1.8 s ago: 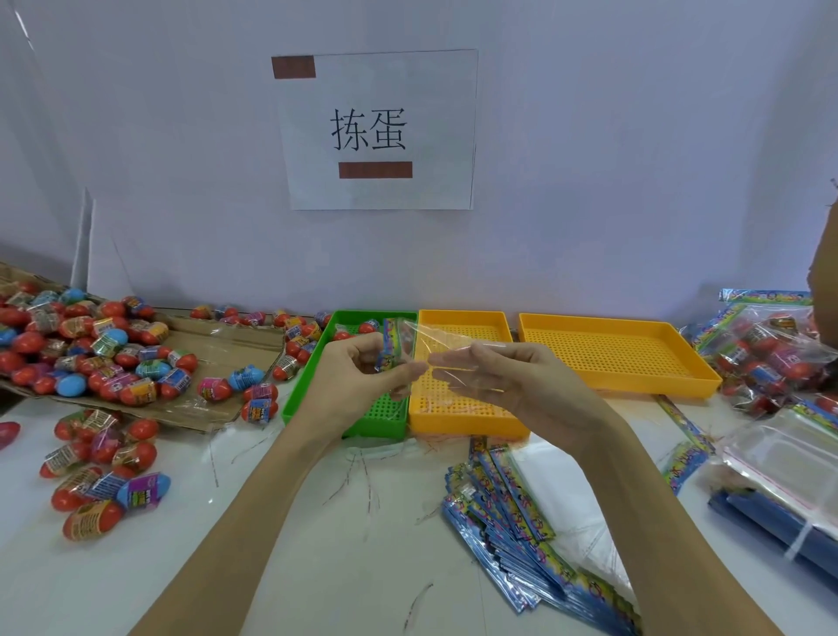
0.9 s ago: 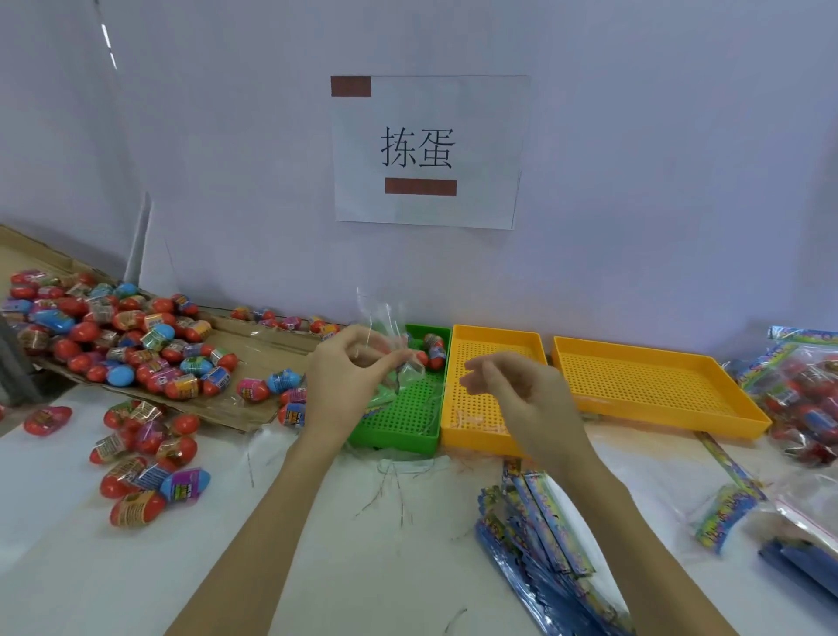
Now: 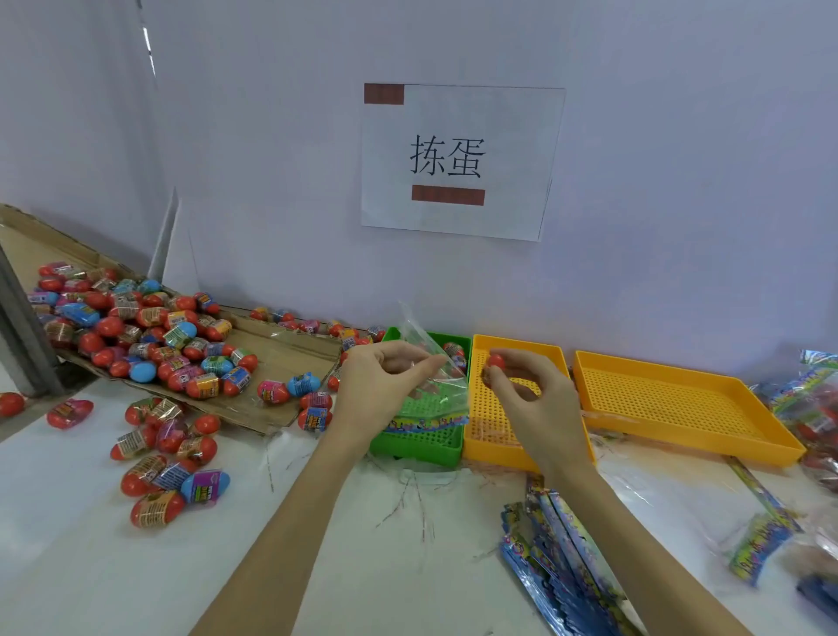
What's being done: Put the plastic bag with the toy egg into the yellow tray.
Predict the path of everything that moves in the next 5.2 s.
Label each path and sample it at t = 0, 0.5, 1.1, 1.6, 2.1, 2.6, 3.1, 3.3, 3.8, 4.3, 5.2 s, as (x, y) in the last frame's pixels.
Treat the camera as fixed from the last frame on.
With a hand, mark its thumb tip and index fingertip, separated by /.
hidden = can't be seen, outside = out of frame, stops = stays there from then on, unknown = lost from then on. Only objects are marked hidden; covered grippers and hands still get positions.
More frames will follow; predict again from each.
clear plastic bag with colorful header: (429, 387) (469, 431) (479, 443) (479, 438) (472, 447) (424, 407) (419, 395) (423, 401) (456, 431) (455, 440) (457, 449)
red toy egg with brownish label: (494, 366) (581, 335) (539, 361) (504, 392) (476, 404) (405, 417) (399, 405) (402, 411) hidden hidden hidden
red toy egg with blue label: (457, 361) (457, 361) (457, 361) (457, 361) (457, 361) (457, 361) (453, 357) (477, 339) (502, 350) (498, 371) (485, 415)
left hand: (444, 357)/(437, 362) (503, 432)/(481, 412) (512, 430)/(496, 416) (513, 415)/(509, 394) (504, 423)/(501, 400) (440, 361)/(430, 365) (426, 348)/(416, 348) (433, 353)/(422, 351) (486, 385)/(475, 372) (463, 362)/(481, 369) (485, 364)/(484, 344)
right hand: (493, 369)/(491, 353) (576, 344)/(590, 324) (531, 366)/(548, 344) (502, 395)/(507, 377) (492, 399)/(479, 408) (517, 386)/(496, 380) (454, 367)/(456, 355) (462, 341)/(471, 327) (502, 365)/(503, 335) (499, 382)/(494, 355) (484, 413)/(484, 400)

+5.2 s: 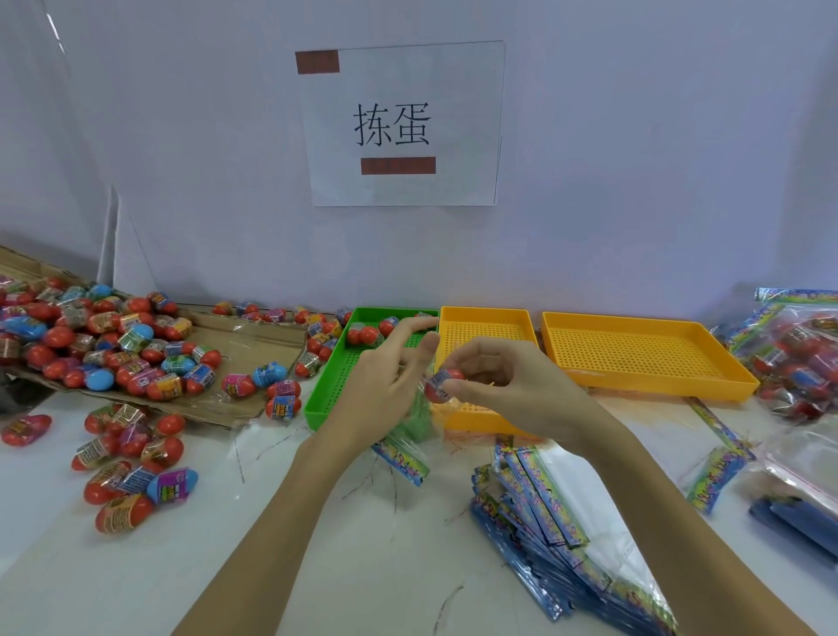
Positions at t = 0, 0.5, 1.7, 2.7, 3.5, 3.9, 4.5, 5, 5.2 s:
clear plastic bag with colorful header: (419, 420) (404, 427) (407, 381) (431, 388) (317, 319) (357, 326) (414, 355) (418, 357) (412, 349)
red toy egg with blue label: (443, 384) (420, 404) (437, 369) (443, 396) hidden hidden hidden hidden hidden
red toy egg with green-gold label: (371, 336) (371, 336) (371, 336) (371, 336) (369, 332) (425, 339) (436, 333) (425, 347) (406, 344)
left hand: (437, 333)/(441, 314) (426, 334)/(432, 341) (419, 354)/(425, 349) (443, 374)/(440, 340) (326, 315)/(310, 319) (369, 329)/(340, 315) (437, 366)/(425, 323) (442, 361)/(437, 331) (431, 358)/(430, 336)
right hand: (442, 382)/(442, 369) (435, 397)/(415, 374) (452, 365)/(444, 350) (463, 364)/(441, 371) (376, 351)/(363, 327) (422, 338)/(413, 321) (450, 339)/(448, 309) (461, 338)/(443, 325) (454, 346)/(427, 330)

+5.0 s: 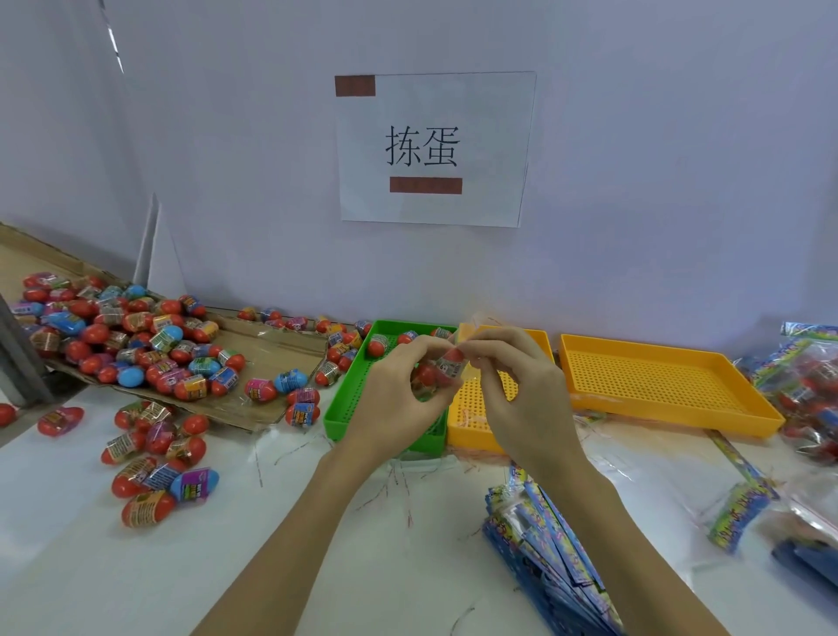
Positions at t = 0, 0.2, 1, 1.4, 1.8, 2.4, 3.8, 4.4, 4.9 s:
clear plastic bag with colorful header: (439, 374) (433, 365) (356, 341) (383, 350) (439, 378) (452, 374) (488, 407) (494, 420) (493, 437)
red toy egg with brownish label: hidden hidden hidden hidden hidden hidden (469, 425) (475, 436) (479, 459)
red toy egg with blue label: hidden hidden hidden hidden hidden hidden (501, 428) (507, 441) (511, 460)
red toy egg with green-gold label: (449, 365) (430, 361) (340, 337) (367, 337) hidden hidden (469, 393) (476, 402) (478, 422)
red toy egg with blue label: (407, 338) (407, 338) (431, 338) (443, 338) (504, 348) (484, 359) (500, 389) (505, 403) (508, 419)
left hand: (462, 378)/(458, 349) (450, 375)/(452, 354) (368, 342)/(341, 328) (394, 348)/(372, 330) (456, 385)/(451, 366) (467, 379)/(467, 342) (486, 369)/(487, 366) (470, 363)/(474, 357) (474, 371)/(481, 378)
right hand: (482, 357)/(465, 343) (475, 365)/(450, 347) (414, 360)/(394, 332) (435, 339)/(442, 322) (508, 362)/(505, 331) (495, 374)/(489, 342) (512, 364)/(510, 362) (532, 360)/(520, 375) (516, 368)/(533, 348)

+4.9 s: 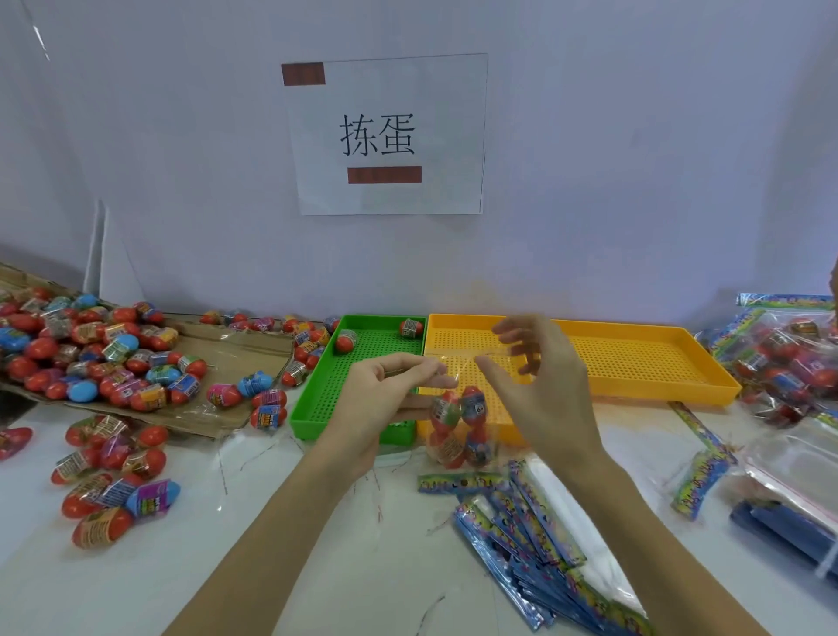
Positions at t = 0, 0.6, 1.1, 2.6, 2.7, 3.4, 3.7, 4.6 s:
clear plastic bag with colorful header: (460, 425) (450, 454) (451, 463) (440, 424) (441, 425) (463, 422) stops
red toy egg with brownish label: (446, 449) (431, 462) (434, 468) (423, 435) (424, 436) (446, 437) stops
red toy egg with blue label: (478, 447) (461, 473) (464, 481) (452, 445) (453, 445) (477, 435) stops
red toy egg with green-gold label: (445, 412) (445, 423) (450, 431) (430, 403) (431, 403) (446, 402) stops
red toy egg with blue label: (473, 407) (471, 430) (475, 439) (458, 404) (459, 404) (474, 395) (473, 399) (471, 401)
left hand: (437, 361)/(445, 367) (449, 376)/(463, 377) (454, 383)/(467, 384) (408, 358)/(423, 355) (409, 357)/(423, 356) (430, 356)/(437, 359) (425, 378)/(429, 370) (413, 387)/(424, 376)
right hand: (479, 354)/(494, 333) (460, 372)/(463, 363) (466, 375)/(472, 376) (607, 359)/(620, 377) (629, 355)/(622, 361) (488, 366)/(479, 372) (491, 371)/(485, 370) (504, 384)/(491, 382)

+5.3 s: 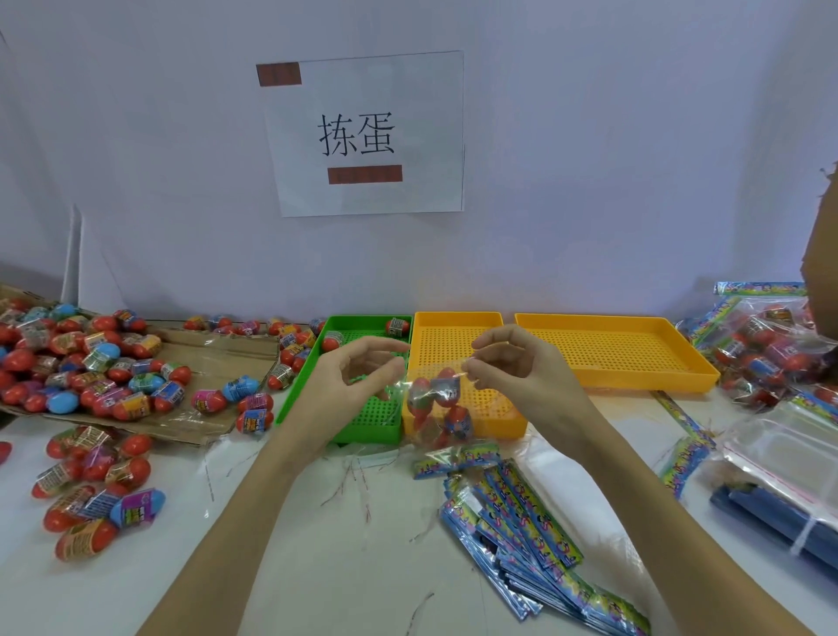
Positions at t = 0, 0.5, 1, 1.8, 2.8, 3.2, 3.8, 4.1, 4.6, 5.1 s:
clear plastic bag with colorful header: (443, 414) (434, 402) (443, 400) (426, 358) (425, 369) (423, 372) (415, 383) (424, 383) (411, 373) (425, 373)
red toy egg with brownish label: (428, 430) (438, 418) (456, 416) (447, 364) (417, 357) (412, 361) (407, 368) (416, 364) (399, 355) (405, 363)
red toy egg with blue label: (457, 424) (446, 387) (454, 386) (430, 340) (418, 387) (412, 391) (400, 396) (404, 392) (394, 384) (417, 389)
red toy egg with green-gold label: (420, 397) (405, 410) (419, 417) (416, 380) (451, 350) (450, 359) (439, 381) (451, 379) (433, 370) (439, 359)
red toy egg with blue label: (446, 388) (411, 380) (418, 390) (399, 354) (456, 380) (451, 387) (433, 409) (443, 407) (429, 399) (452, 385)
left hand: (406, 364)/(411, 349) (404, 356)/(405, 358) (419, 355)/(418, 370) (377, 336)/(392, 343) (397, 338)/(397, 354) (385, 331)/(397, 349) (389, 333)/(399, 345) (391, 332)/(393, 352) (376, 323)/(382, 345) (393, 339)/(394, 328)
right hand: (469, 364)/(474, 348) (452, 371)/(448, 382) (465, 351)/(452, 366) (471, 341)/(461, 340) (477, 338)/(464, 339) (473, 342)/(464, 340) (454, 360)/(450, 369) (469, 347)/(464, 355) (452, 356)/(447, 351) (460, 365)/(455, 358)

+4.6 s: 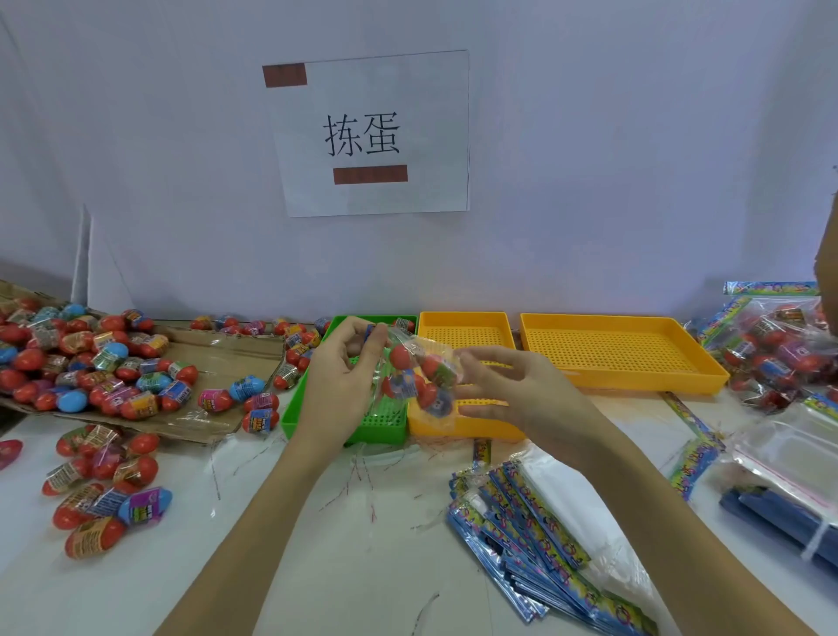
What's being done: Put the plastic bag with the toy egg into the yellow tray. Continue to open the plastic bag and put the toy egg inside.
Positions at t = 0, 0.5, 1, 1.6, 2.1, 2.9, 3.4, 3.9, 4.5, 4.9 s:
clear plastic bag with colorful header: (416, 374) (431, 374) (421, 379) (432, 364) (433, 374) (418, 360) (462, 336) (820, 328) stops
red toy egg with brownish label: (405, 355) (411, 364) (396, 383) hidden hidden (412, 340) hidden hidden hidden hidden
red toy egg with blue label: (399, 384) (422, 390) (421, 392) hidden hidden (395, 369) hidden hidden hidden hidden
red toy egg with green-gold label: (439, 371) (445, 360) (419, 357) hidden hidden (430, 384) hidden hidden hidden hidden
red toy egg with blue label: (435, 400) (458, 386) (448, 368) hidden hidden (448, 358) hidden hidden hidden hidden
clear plastic bag with colorful header: hidden hidden hidden hidden hidden (558, 515) (558, 515) (575, 497) (484, 392) (482, 386)
left hand: (381, 324)/(387, 345) (398, 340)/(400, 328) (405, 341)/(413, 338) (411, 345)/(419, 328) (402, 339)/(402, 336) (376, 333)/(373, 325) (379, 335)/(371, 320) (543, 501)/(561, 460) (433, 374)/(450, 378) (442, 373)/(452, 373)
right hand: (458, 357)/(452, 352) (465, 366)/(460, 359) (468, 351)/(464, 347) (500, 318)/(448, 368) (460, 362)/(444, 343) (428, 413)/(418, 410) (489, 344)/(470, 356) (541, 312)/(521, 314) (519, 331)/(495, 345) (521, 365)/(509, 361)

